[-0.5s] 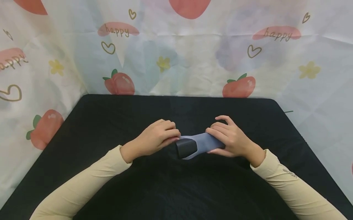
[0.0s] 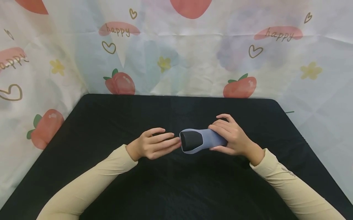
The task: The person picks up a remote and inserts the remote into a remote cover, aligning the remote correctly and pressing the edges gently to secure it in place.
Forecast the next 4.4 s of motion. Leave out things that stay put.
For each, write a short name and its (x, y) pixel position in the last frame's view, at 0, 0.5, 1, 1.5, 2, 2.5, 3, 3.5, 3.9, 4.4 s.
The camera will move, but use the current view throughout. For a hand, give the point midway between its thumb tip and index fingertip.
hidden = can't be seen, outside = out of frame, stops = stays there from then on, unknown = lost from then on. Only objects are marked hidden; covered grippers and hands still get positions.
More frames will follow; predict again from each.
black remote control: (192, 141) (194, 133) (195, 139) (193, 141) (192, 137) (189, 145) (189, 143) (188, 142) (187, 142) (184, 135)
translucent blue remote cover: (206, 139) (208, 133) (209, 137) (207, 139) (206, 136) (204, 143) (203, 140) (202, 139) (200, 139) (198, 134)
left hand: (186, 141) (189, 134) (192, 139) (190, 142) (185, 145) (179, 141) (179, 144) (183, 147) (180, 142) (180, 138)
right hand: (215, 137) (216, 132) (218, 136) (218, 137) (217, 134) (215, 141) (214, 139) (211, 138) (210, 138) (211, 131)

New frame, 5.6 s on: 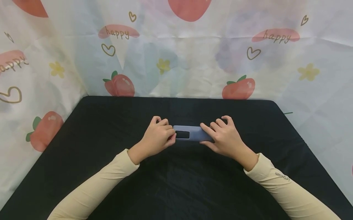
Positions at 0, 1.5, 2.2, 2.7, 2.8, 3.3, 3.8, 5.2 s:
black remote control: (183, 134) (182, 132) (179, 133) (179, 127) (180, 128) (181, 126) (171, 122) (178, 111)
translucent blue remote cover: (196, 134) (193, 130) (190, 132) (192, 127) (193, 127) (195, 126) (189, 122) (178, 111)
left hand: (180, 135) (183, 124) (186, 132) (183, 123) (182, 123) (184, 126) (174, 123) (168, 111)
right hand: (207, 133) (205, 128) (200, 130) (207, 126) (209, 126) (210, 126) (213, 123) (200, 113)

